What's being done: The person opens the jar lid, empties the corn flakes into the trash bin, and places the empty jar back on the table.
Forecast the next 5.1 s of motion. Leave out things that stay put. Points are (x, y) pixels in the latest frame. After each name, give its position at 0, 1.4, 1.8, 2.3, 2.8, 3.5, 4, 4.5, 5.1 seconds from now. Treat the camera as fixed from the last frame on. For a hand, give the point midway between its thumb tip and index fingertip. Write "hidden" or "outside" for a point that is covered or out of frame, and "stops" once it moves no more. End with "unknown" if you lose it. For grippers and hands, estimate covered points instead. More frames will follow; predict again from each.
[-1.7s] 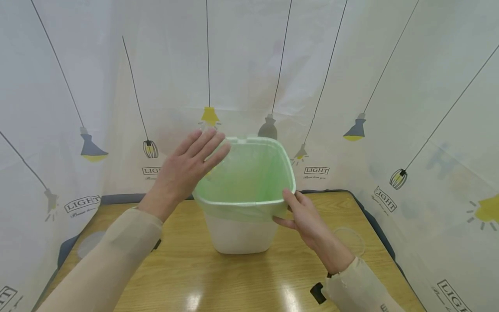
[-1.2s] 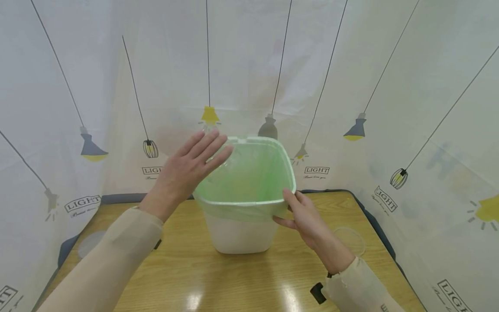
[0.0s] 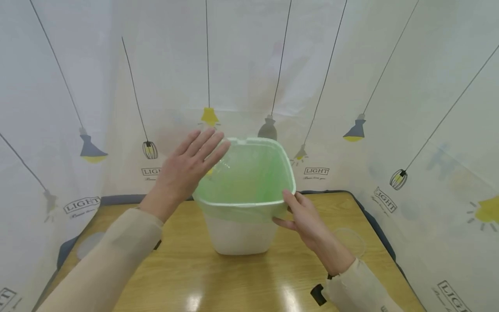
wide clear plastic jar: (213, 162) (209, 160) (210, 157) (215, 164) (215, 164) (213, 163) (212, 163) (203, 160) (188, 160)

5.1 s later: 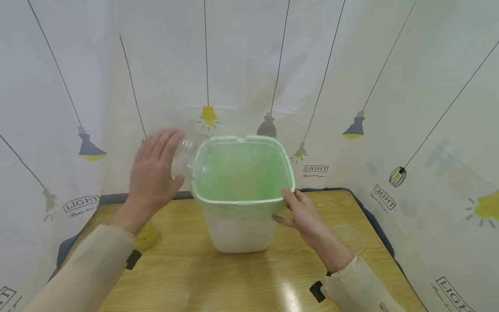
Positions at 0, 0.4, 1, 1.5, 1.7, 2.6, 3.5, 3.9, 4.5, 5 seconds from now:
wide clear plastic jar: (187, 159) (174, 161) (150, 198) (156, 236) (171, 250) (219, 275) (265, 274) (295, 265) (313, 251) (313, 247)
left hand: (185, 153) (176, 157) (159, 195) (166, 232) (177, 245) (221, 269) (266, 269) (291, 260) (305, 246) (305, 242)
right hand: (280, 187) (280, 186) (281, 187) (281, 187) (281, 186) (296, 188) (324, 230) (336, 242) (343, 252) (341, 253)

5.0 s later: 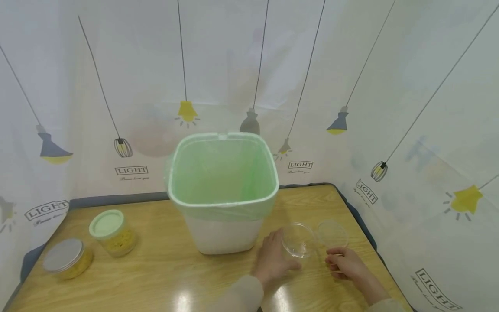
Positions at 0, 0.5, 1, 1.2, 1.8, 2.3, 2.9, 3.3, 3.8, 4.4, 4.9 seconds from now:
small clear jar of corn flakes: (116, 239) (116, 239) (116, 239) (116, 239) (116, 239) (116, 239) (114, 240) (117, 242) (122, 245) (145, 261) (178, 281)
light green jar lid: (107, 224) (107, 224) (107, 224) (107, 224) (107, 224) (107, 224) (106, 224) (107, 227) (114, 230) (140, 244) (175, 263)
left hand: (291, 240) (286, 235) (274, 251) (260, 255) (192, 242) (114, 241) (116, 228) (119, 228) (128, 229) (153, 242) (185, 260)
right hand: (326, 249) (324, 251) (307, 264) (291, 265) (239, 256) (220, 257) stops

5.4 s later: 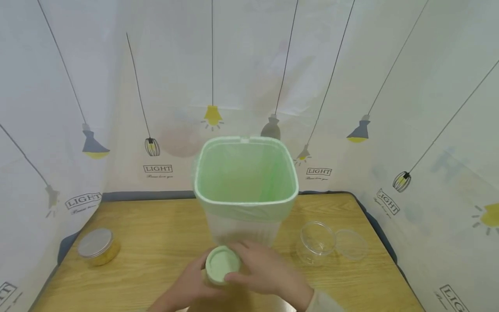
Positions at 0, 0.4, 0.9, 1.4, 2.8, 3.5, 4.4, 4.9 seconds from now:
light green jar lid: (223, 264) (231, 264) (234, 262) (235, 265) stops
left hand: (228, 263) (237, 259) (239, 258) stops

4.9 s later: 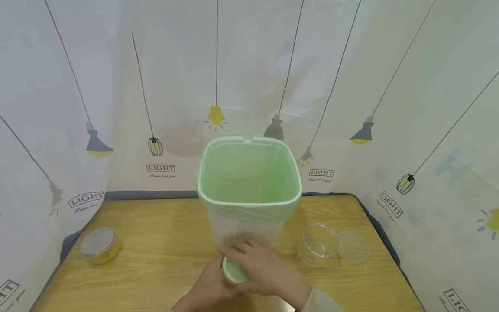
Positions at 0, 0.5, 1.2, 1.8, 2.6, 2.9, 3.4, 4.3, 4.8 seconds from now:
small clear jar of corn flakes: (232, 284) hidden hidden hidden hidden hidden (233, 284) (236, 283) (238, 275)
light green jar lid: (237, 268) (237, 265) (239, 264) (238, 265) (238, 265) (238, 265) (238, 268) (239, 269) (250, 261)
right hand: (230, 263) (230, 260) (230, 260) (228, 261) (228, 259) (231, 263) (230, 264) (234, 267) (247, 256)

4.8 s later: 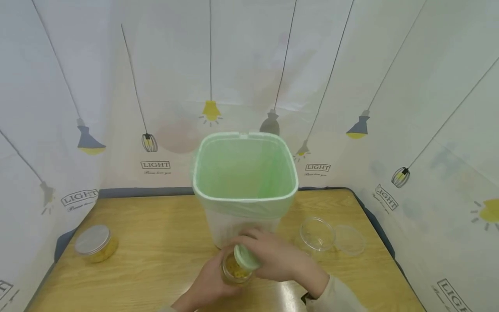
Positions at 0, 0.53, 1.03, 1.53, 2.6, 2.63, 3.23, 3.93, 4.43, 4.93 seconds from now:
small clear jar of corn flakes: (235, 270) (238, 269) (239, 269) (239, 269) (236, 269) (235, 269) (235, 269) (230, 267) (219, 264) (194, 247)
light green jar lid: (247, 257) (271, 256) (288, 263) (308, 280) (354, 265) stops
left hand: (243, 261) (244, 261) (246, 262) (245, 263) (243, 264) (243, 264) (242, 263) (237, 262) (227, 260) (205, 242)
right hand: (243, 252) (267, 253) (279, 259) (299, 274) (347, 260) (348, 262) (346, 263) (346, 238) (323, 211) (302, 183)

